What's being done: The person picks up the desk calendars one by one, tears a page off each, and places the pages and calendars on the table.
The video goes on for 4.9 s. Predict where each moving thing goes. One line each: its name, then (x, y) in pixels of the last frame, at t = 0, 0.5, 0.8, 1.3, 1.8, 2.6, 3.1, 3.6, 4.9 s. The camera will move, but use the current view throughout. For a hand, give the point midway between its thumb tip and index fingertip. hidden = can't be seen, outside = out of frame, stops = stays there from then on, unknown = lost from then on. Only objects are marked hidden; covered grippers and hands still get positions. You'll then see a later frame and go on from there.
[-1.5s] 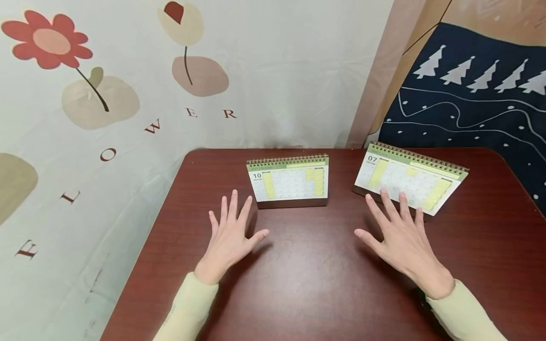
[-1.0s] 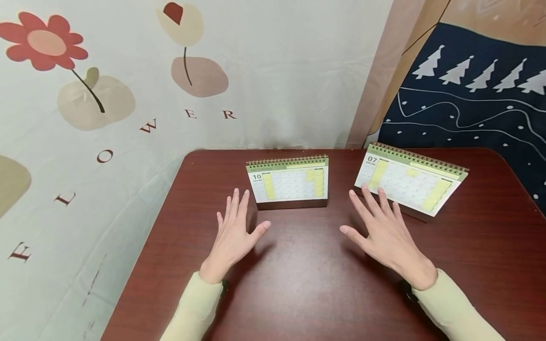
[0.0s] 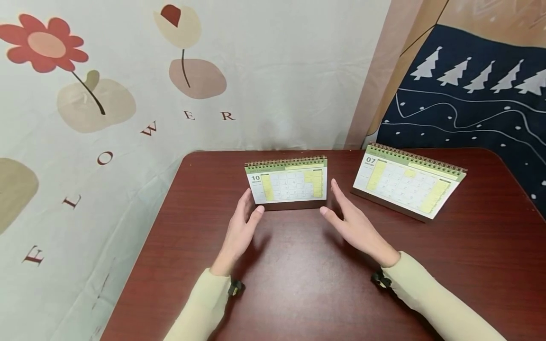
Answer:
green spiral desk calendar: (288, 183) (288, 184) (291, 184) (296, 187) (304, 187) (313, 187) stops
October calendar page: (288, 181) (288, 182) (291, 182) (296, 184) (304, 185) (313, 183) (312, 184) (312, 184) (317, 184)
left hand: (247, 198) (247, 197) (250, 197) (251, 199) (256, 203) (266, 205) (267, 207) (269, 208) (272, 209)
right hand: (321, 195) (315, 191) (318, 191) (323, 198) (331, 196) (340, 195) (341, 194) (341, 194) (303, 204)

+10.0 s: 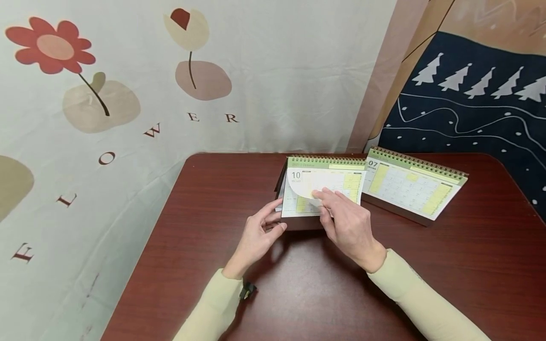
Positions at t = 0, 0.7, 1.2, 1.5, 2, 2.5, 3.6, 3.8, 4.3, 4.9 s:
October calendar page: (325, 183) (330, 187) (328, 188) (330, 189) (330, 189) (325, 188) (322, 184) (321, 182) (327, 178) (331, 171)
left hand: (277, 213) (278, 214) (277, 215) (278, 214) (277, 215) (273, 213) (267, 214) stops
right hand: (313, 203) (314, 213) (309, 209) (314, 212) (319, 214) (322, 216) (327, 207) (330, 203) (340, 185) (348, 169)

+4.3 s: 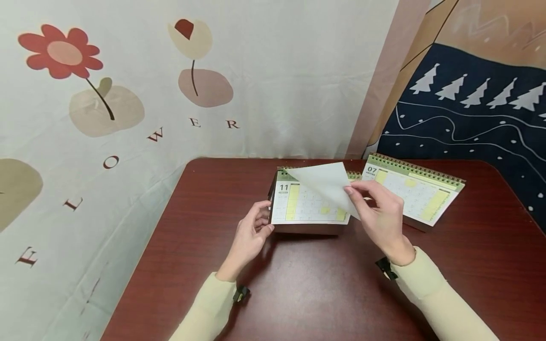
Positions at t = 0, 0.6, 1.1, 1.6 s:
October calendar page: (328, 182) (332, 176) (331, 172) (340, 170)
right hand: (340, 189) (347, 174) (346, 169) (354, 156)

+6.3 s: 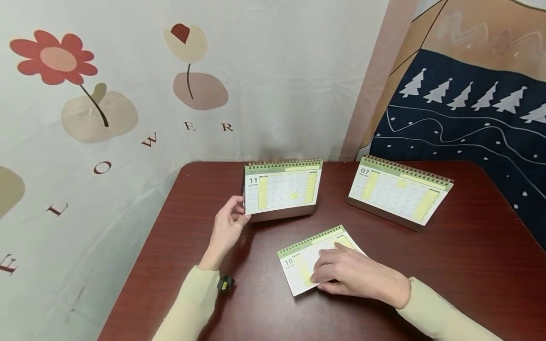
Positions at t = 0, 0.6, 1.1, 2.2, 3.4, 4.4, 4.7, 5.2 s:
October calendar page: (321, 258) (318, 261) (314, 257) (309, 254) (316, 254) stops
left hand: (241, 210) (241, 210) (241, 210) (244, 206) (243, 207) (243, 195) (276, 202) (329, 210)
right hand: (311, 287) (308, 292) (305, 292) (299, 294) (328, 254) (377, 211) (407, 196) (436, 184)

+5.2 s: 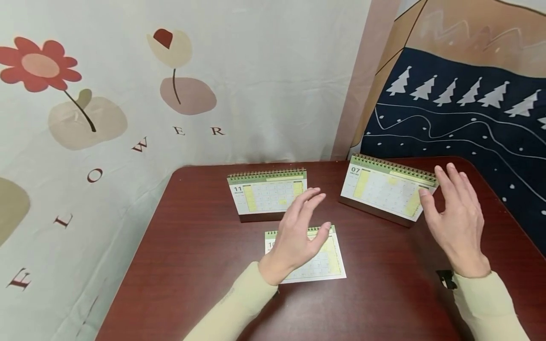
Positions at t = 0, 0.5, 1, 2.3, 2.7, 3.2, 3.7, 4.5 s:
green spiral desk calendar showing July: (388, 190) (388, 190) (388, 190) (389, 190) (391, 192) (390, 195) (386, 198) (384, 202)
left hand: (319, 209) (346, 203) (346, 188) (344, 185) (344, 189) (339, 197) (336, 203) (336, 210)

